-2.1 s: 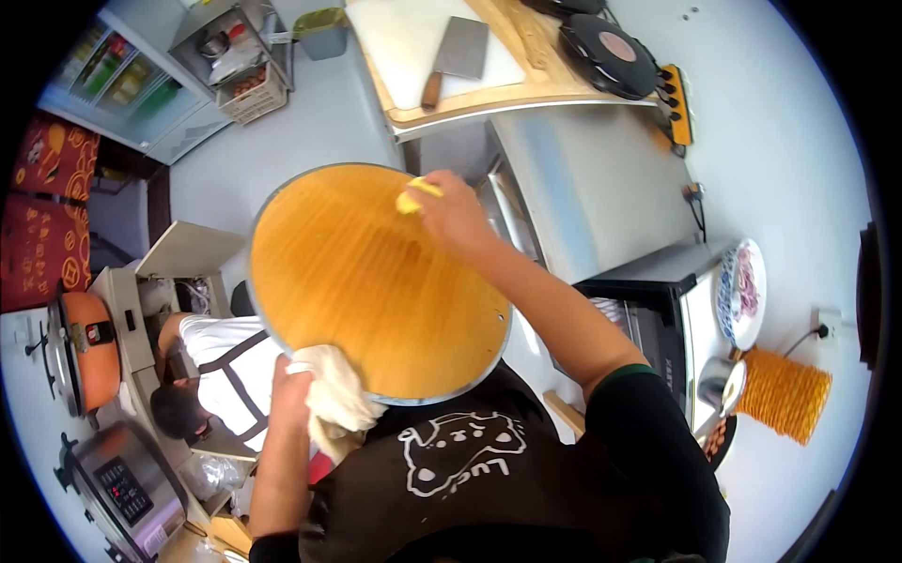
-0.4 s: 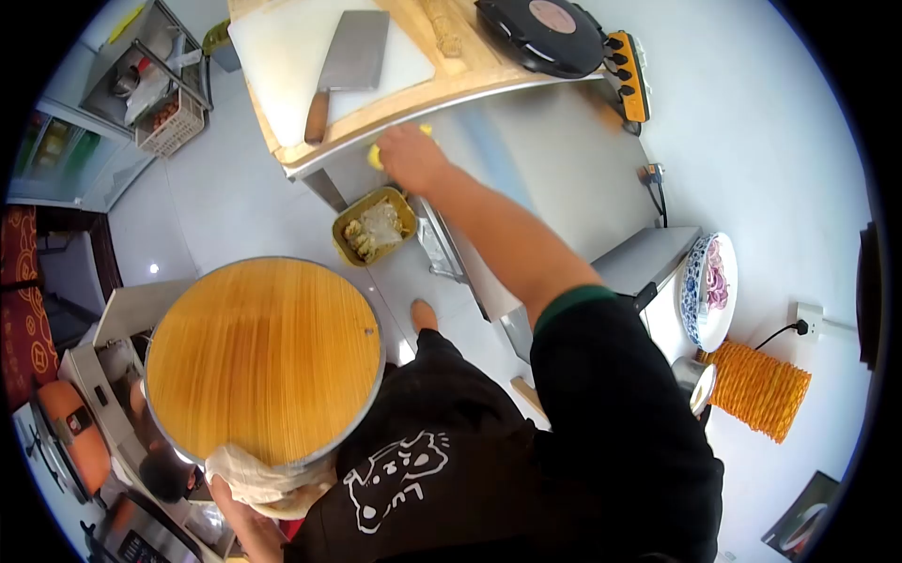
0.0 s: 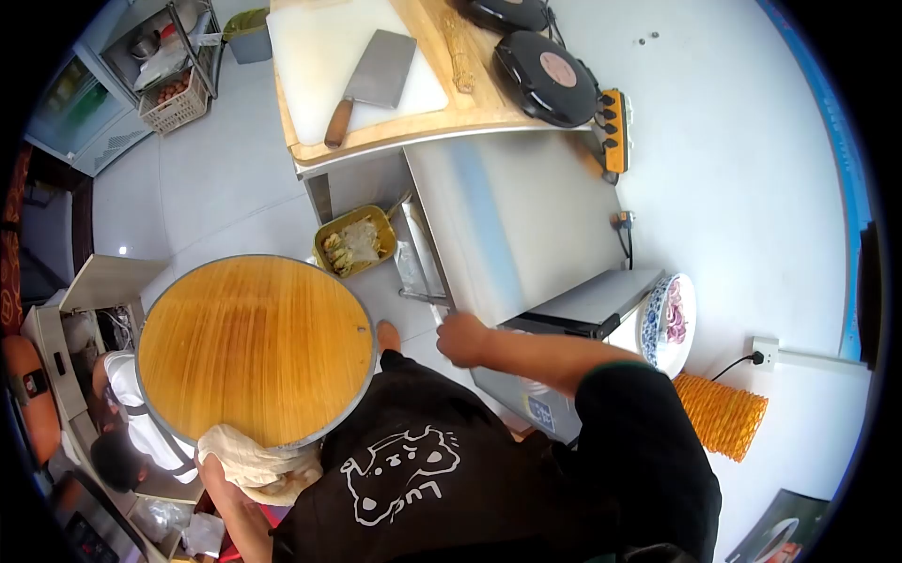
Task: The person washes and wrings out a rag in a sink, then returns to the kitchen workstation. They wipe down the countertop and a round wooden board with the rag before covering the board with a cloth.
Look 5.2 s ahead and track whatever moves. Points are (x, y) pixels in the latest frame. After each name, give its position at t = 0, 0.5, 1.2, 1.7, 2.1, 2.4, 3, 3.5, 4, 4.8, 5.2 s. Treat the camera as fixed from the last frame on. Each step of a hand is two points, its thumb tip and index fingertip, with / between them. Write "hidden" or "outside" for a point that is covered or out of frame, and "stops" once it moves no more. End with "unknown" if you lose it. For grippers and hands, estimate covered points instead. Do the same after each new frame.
round wooden board: (257, 352) (270, 364) (309, 327) (292, 277) (221, 294) (127, 325) (406, 294) (394, 305) (398, 311) (321, 283) (412, 281)
yellow rag: (427, 152) (469, 135) (474, 381) (547, 352) (487, 300) (356, 307) hidden hidden hidden (448, 428) (505, 434)
cream cloth: (261, 466) (265, 482) (234, 483) (230, 453) (210, 457) (219, 459) (203, 487) (208, 510) (281, 545) (267, 448) (314, 414)
left hand: (208, 450)/(211, 434) (219, 471)/(210, 450) (201, 460)/(203, 439) (170, 420)/(175, 399) (161, 425)/(158, 410) (167, 445)/(165, 427) (270, 489)/(300, 473) (281, 506)/(307, 494) (254, 507)/(240, 490) (223, 409)/(238, 412) (283, 364)/(294, 362)
right hand: (447, 339)/(450, 338) (459, 155)/(465, 141) (467, 328)/(441, 336) (537, 374)/(546, 349) (473, 312)/(475, 290) (361, 329)/(354, 301) (373, 284)/(351, 229) (348, 294)/(329, 228) (296, 333)/(275, 260) (456, 384)/(433, 389) (492, 408)/(483, 392)

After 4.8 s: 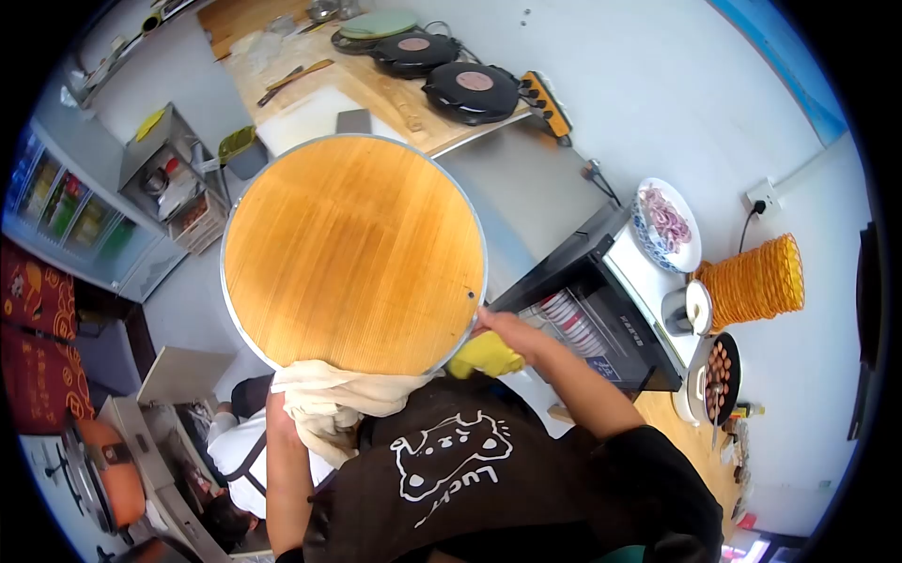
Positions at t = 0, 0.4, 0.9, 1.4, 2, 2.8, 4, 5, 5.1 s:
round wooden board: (354, 260) (428, 233) (342, 243) (294, 279) (283, 304) (481, 199) (540, 230) stops
yellow rag: (485, 356) (542, 354) (386, 224) (356, 184) (401, 253) hidden (528, 337) (599, 153) (628, 110)
cream cloth: (335, 400) (371, 365) (323, 399) (309, 428) (293, 452) (359, 361) (452, 277) (434, 167) (435, 138)
left hand: (297, 370)/(309, 369) (339, 326)/(348, 325) (291, 366)/(298, 358) (274, 395)/(279, 388) (237, 423)/(243, 413) (330, 306)/(336, 304) (438, 247)/(444, 255) (293, 156)/(297, 140) (280, 133)/(286, 117)
right hand: (473, 310)/(463, 329) (519, 332)/(510, 326) (395, 234)/(385, 197) (342, 217)/(341, 212) (415, 250)/(406, 242) (499, 247)/(493, 242) (520, 315)/(523, 306) (578, 103)/(586, 104) (613, 59)/(624, 56)

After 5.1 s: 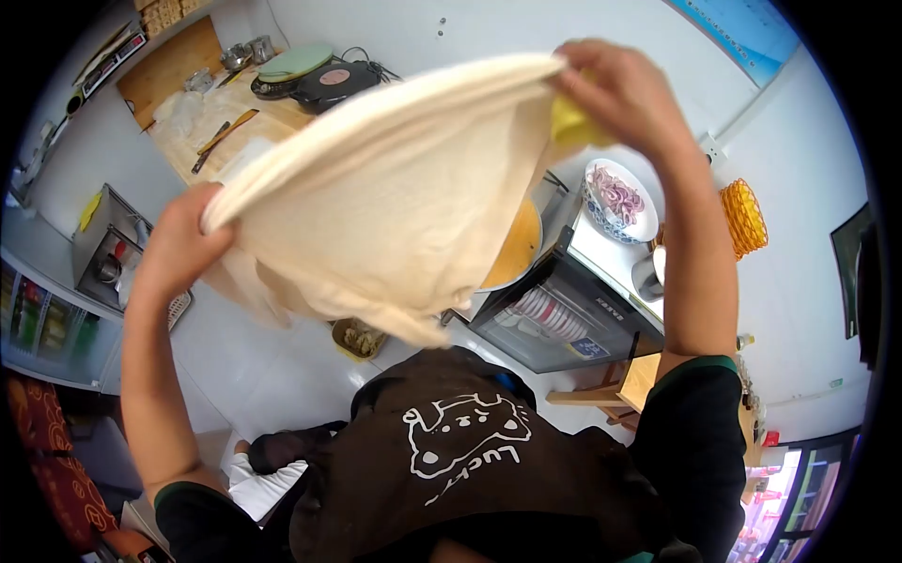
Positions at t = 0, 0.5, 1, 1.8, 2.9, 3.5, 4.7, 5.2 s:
yellow rag: (576, 122) (638, 8) (593, 228) (764, 259) (812, 123) (652, 31) (520, 258) (522, 298)
cream cloth: (388, 200) (408, 149) (396, 130) (487, 158) (541, 117) (492, 114) (471, 210) (476, 211)
left hand: (225, 224)/(225, 203) (275, 94)/(291, 46) unknown
right hand: (556, 73)/(564, 64) outside (565, 181)/(548, 106) (763, 193)/(747, 147) unknown

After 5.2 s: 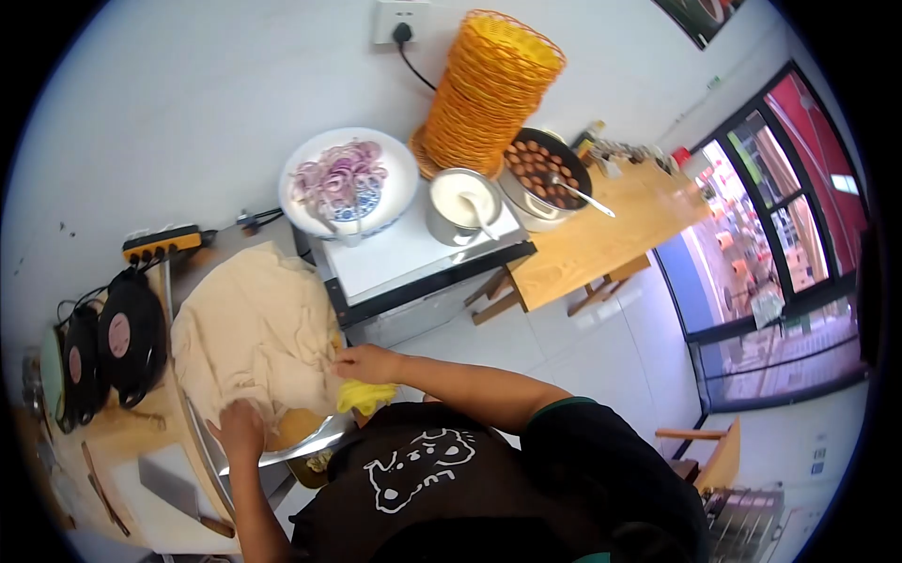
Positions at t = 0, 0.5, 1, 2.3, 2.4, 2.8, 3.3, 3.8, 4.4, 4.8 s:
yellow rag: (365, 397) (495, 341) (444, 371) (394, 485) (397, 481) (358, 516) (337, 487) (375, 468) (376, 456) (368, 485)
left hand: (261, 416)/(250, 397) (372, 388)/(368, 383) (421, 353)/(440, 346) (393, 495)/(391, 491) (396, 503)/(395, 497) (400, 546)/(394, 540) (463, 546)/(455, 547) (438, 558)/(442, 554) (502, 498)/(499, 503) (457, 525)/(456, 521)
right hand: (337, 372)/(340, 374) (502, 337)/(485, 328) (474, 391)/(454, 358) (406, 473)/(383, 470) (408, 470)/(387, 469) (355, 503)/(346, 506) (332, 481)/(328, 480) (369, 465)/(370, 463) (375, 453)/(369, 449) (364, 483)/(358, 480)

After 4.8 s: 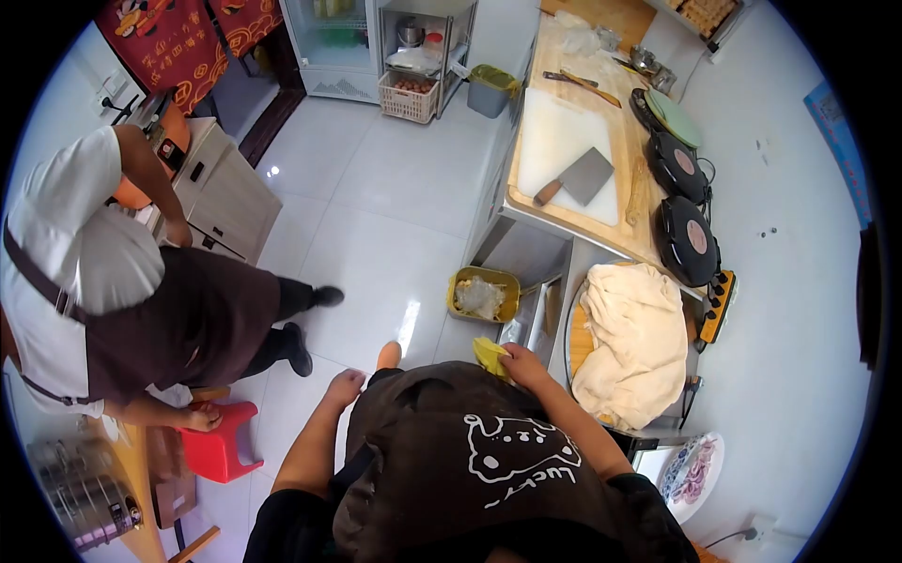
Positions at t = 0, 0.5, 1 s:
yellow rag: (492, 356) (417, 243) (421, 136)
left hand: (363, 377)/(364, 377) (424, 245)/(418, 237) (410, 124)/(415, 128)
right hand: (500, 357)/(500, 351) (428, 230)/(422, 230) (433, 131)/(434, 135)

